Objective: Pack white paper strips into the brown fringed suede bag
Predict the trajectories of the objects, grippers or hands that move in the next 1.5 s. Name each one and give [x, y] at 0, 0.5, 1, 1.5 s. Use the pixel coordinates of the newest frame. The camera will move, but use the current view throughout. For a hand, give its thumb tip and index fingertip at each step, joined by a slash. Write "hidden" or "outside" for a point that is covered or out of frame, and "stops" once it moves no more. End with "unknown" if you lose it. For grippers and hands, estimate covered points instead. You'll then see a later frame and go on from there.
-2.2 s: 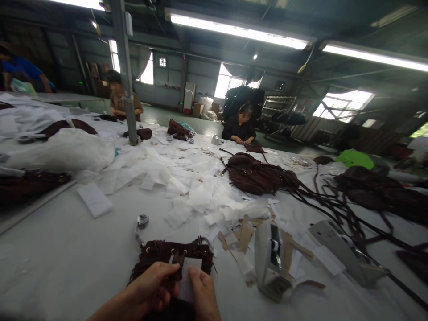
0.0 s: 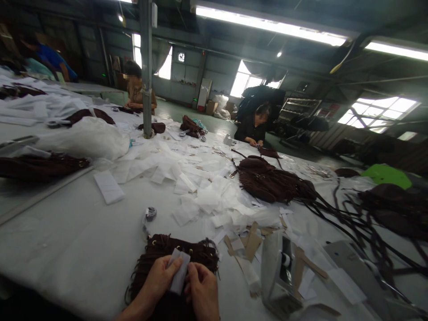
left hand: [184, 255]/[182, 269] [183, 255]/[180, 269] [181, 264]/[183, 269] [178, 267]/[180, 258]
right hand: [190, 261]/[186, 269] [186, 255]/[185, 268] [180, 254]/[177, 263] [181, 255]/[180, 269]

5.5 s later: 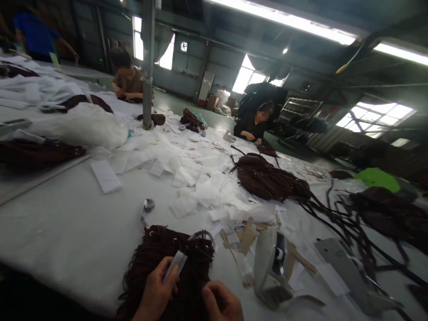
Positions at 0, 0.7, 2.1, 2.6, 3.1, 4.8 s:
white paper strip: [175, 267] [173, 274] hidden hidden [173, 268] [166, 271]
right hand: [199, 281]/[196, 292] [179, 253]/[183, 273] unknown

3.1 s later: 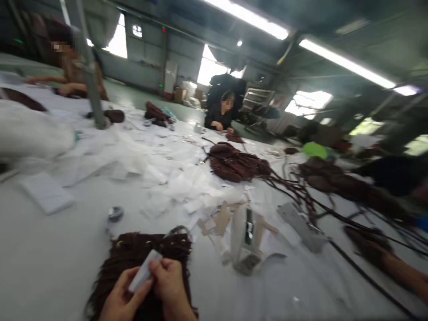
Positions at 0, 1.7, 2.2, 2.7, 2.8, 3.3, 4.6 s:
piece of clear tape: hidden hidden [251, 244] [250, 266] [250, 267] hidden hidden
left hand: [149, 280]/[145, 272] [134, 283]/[131, 282] unknown
right hand: [148, 255]/[148, 271] [222, 250]/[218, 252] [251, 243]/[249, 248] [252, 265]/[248, 269] [250, 266]/[246, 274] [187, 279]/[186, 286] [143, 271]/[156, 256]

